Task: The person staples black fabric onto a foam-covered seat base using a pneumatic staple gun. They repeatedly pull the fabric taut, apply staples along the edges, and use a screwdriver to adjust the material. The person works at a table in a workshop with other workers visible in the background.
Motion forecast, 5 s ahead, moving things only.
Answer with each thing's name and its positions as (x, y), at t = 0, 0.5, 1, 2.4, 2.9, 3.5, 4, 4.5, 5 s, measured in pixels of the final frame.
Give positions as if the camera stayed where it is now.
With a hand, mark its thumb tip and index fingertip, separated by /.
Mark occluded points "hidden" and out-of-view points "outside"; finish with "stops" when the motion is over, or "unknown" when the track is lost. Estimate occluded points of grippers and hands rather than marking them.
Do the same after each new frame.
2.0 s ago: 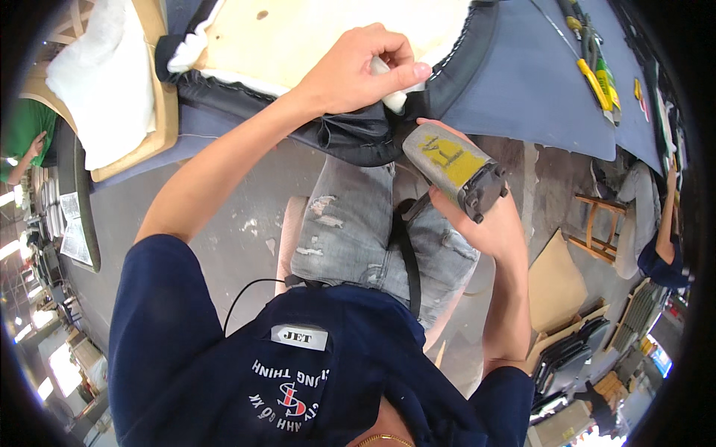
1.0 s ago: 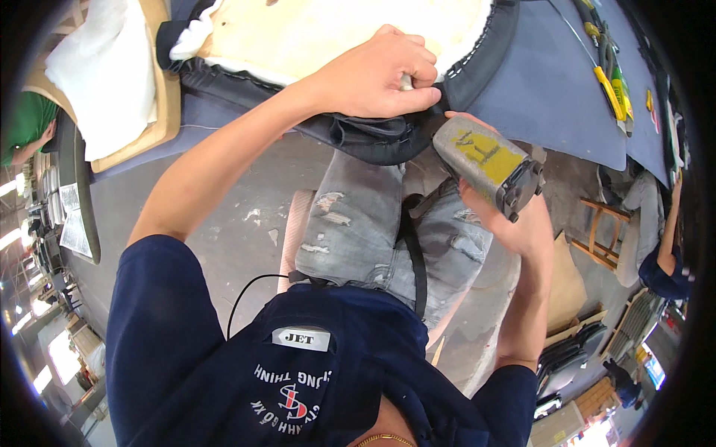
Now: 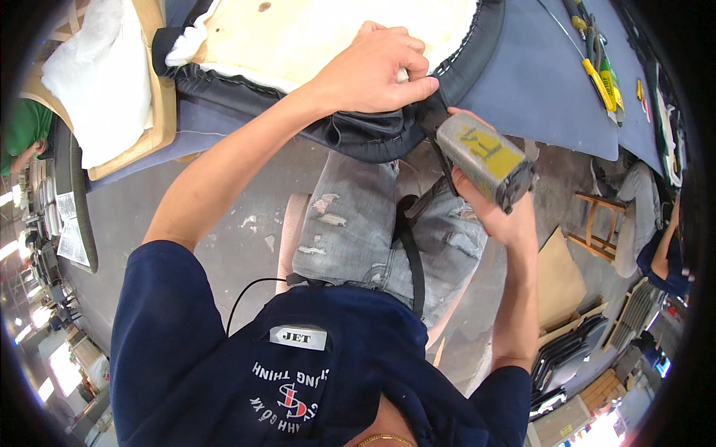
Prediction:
wooden seat base with white foam and black cover: (330, 42) (334, 29) (333, 23) (361, 14) (384, 8) outside outside (427, 20) (377, 21)
grey and yellow pneumatic staple gun: (479, 159) (497, 177) (478, 135) hidden hidden (574, 100) (574, 98) (570, 83) (581, 96)
left hand: (432, 85)/(400, 80) (434, 74)/(406, 70) (425, 50)/(397, 57) (362, 3)/(359, 12) (339, 117)/(334, 74) (395, 30)/outside (492, 83)/(492, 64) (387, 123)/(385, 126) (272, 149)/(238, 125)
right hand: (460, 179)/(457, 120) (473, 188)/(482, 130) (466, 163)/(469, 121) (569, 84)/(570, 87) (569, 87)/(568, 87) (563, 86)/(567, 83) (552, 84)/(563, 80) (570, 72)/(571, 76) (554, 87)/(569, 79)

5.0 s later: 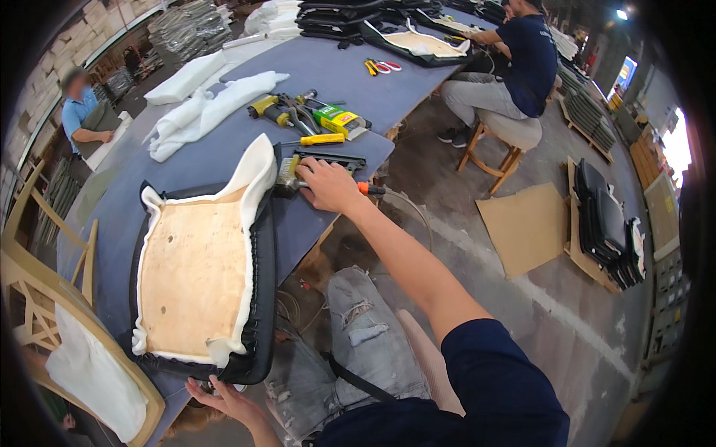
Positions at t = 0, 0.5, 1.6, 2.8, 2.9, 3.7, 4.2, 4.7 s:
wooden seat base with white foam and black cover: (199, 275) (196, 282) (222, 245) (228, 219) (230, 218) (223, 216) (224, 216) (218, 216)
grey and yellow pneumatic staple gun: (313, 173) (346, 143) stops
left hand: (210, 378)/(189, 377) (225, 368)/(232, 352) (131, 261)/(142, 250) (236, 247)/(241, 245) (285, 242)/(292, 247) (273, 257)/(264, 238) (299, 238)/(274, 215) (328, 256)/(300, 266)
right hand: (306, 189)/(305, 171) (279, 153)/(288, 151) (402, 229)/(400, 234) (336, 245)/(326, 247) (317, 253)/(304, 251) (302, 236)/(300, 246) (298, 241)/(304, 238) (313, 218)/(282, 225)

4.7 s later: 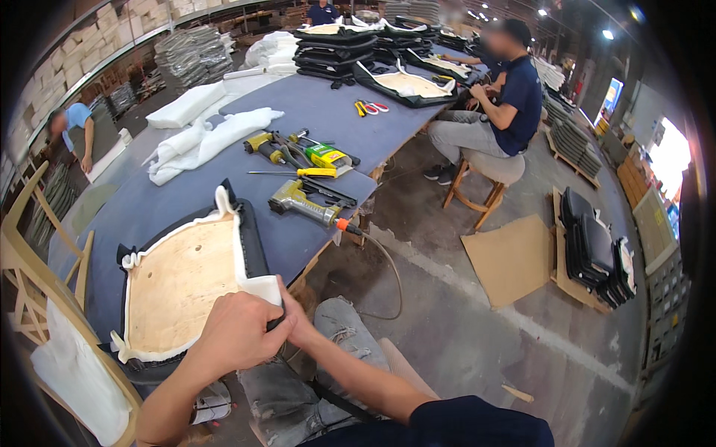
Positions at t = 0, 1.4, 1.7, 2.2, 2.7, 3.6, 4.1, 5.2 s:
wooden seat base with white foam and black cover: (190, 285) (179, 281) (186, 277) (180, 287) (179, 284) (181, 273) (187, 268) (193, 294)
grey and yellow pneumatic staple gun: (308, 201) (294, 201) (304, 200) (309, 268) (285, 269) (300, 220) (307, 221) (303, 238)
left hand: (289, 323)/(266, 332) (254, 265)/(246, 276) (251, 266)/(246, 273) (255, 262)/(247, 275) (243, 261)/(239, 277) (228, 253)/(227, 277) (230, 259)/(224, 279) unknown
right hand: (276, 280)/(249, 287) (303, 214)/(305, 190) (303, 209)/(305, 184) (310, 275)/(314, 255) (287, 285)/(292, 245) (293, 231)/(304, 199) (299, 232)/(313, 198) (297, 236)/(309, 207)

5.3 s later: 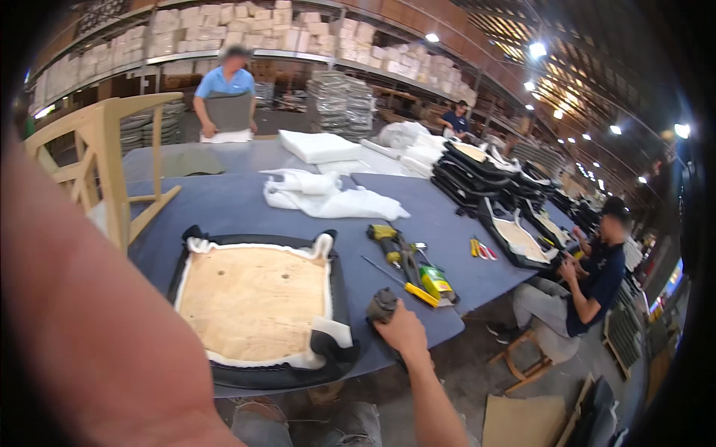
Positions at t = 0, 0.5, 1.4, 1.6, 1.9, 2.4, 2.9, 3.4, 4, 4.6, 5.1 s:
wooden seat base with white foam and black cover: (257, 306) (257, 306) (253, 295) (250, 294) (253, 294) (272, 309) (254, 307) (269, 307) (271, 302) (247, 312) (249, 309)
grey and yellow pneumatic staple gun: (387, 315) (364, 298) (367, 299) (367, 298) (368, 299) (370, 298) (383, 301) (375, 296) (361, 296) (389, 385) (342, 382)
right hand: (374, 317)/(395, 298) (363, 309)/(378, 295) (360, 308)/(376, 296) (361, 308)/(377, 296) (362, 309)/(377, 296) (364, 308)/(379, 297) (370, 303)/(385, 289) (366, 308)/(383, 295) (362, 312)/(376, 297) (374, 394)/(389, 376) (326, 396)/(333, 380)

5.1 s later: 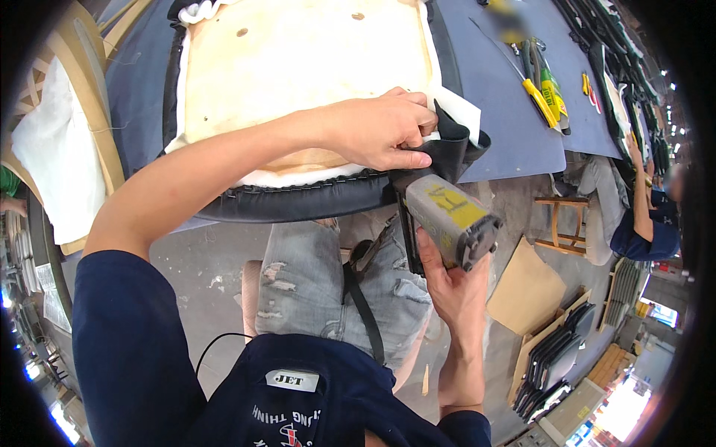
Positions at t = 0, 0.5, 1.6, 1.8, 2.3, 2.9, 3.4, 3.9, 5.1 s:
wooden seat base with white foam and black cover: (311, 89) (335, 69) (336, 61) (335, 66) (340, 67) (300, 68) (309, 99) (303, 86) (295, 89)
grey and yellow pneumatic staple gun: (443, 221) (409, 213) (423, 208) (421, 212) (411, 216) (463, 241) (466, 248) (454, 210) (434, 240)
left hand: (423, 168)/(386, 151) (411, 94)/(391, 105) (403, 73)/(390, 96) (405, 82)/(390, 101) (413, 110)/(394, 124) (431, 160)/(413, 135) (428, 155)/(390, 137) (428, 155)/(391, 139) (402, 176)/(364, 159)
right hand: (416, 239)/(430, 214) (397, 229)/(436, 190) (405, 220)/(438, 185) (401, 224)/(438, 188) (398, 231)/(435, 193) (437, 246)/(465, 221) (435, 257)/(464, 228) (429, 222)/(436, 199) (404, 252)/(427, 215)

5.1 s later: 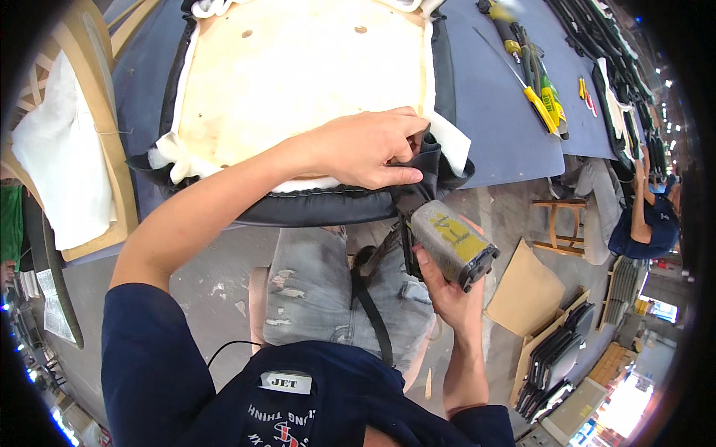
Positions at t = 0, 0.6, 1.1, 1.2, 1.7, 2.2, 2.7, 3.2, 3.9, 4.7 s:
wooden seat base with white foam and black cover: (311, 95) (336, 73) (348, 76) (352, 76) (320, 83) (314, 87) (313, 81) (325, 74) (310, 71) (325, 56)
grey and yellow pneumatic staple gun: (445, 244) (425, 230) (456, 266) (459, 269) (481, 270) (466, 250) (452, 222) (473, 264) (465, 246) (425, 202)
left hand: (416, 183)/(378, 166) (387, 91)/(375, 91) (406, 160)/(385, 121) (394, 148)/(375, 106) (436, 184)/(394, 144) (431, 181)/(385, 157) (433, 126)/(394, 131) (276, 162)/(269, 145) (423, 164)/(375, 129) (390, 83)/(382, 96)
right hand: (417, 256)/(439, 220) (410, 244)/(436, 208) (441, 279)/(463, 247) (443, 280)/(464, 250) (455, 280)/(464, 260) (436, 262)/(459, 227) (431, 238)/(439, 213) (454, 272)/(458, 254) (434, 256)/(446, 234) (409, 223)/(435, 189)

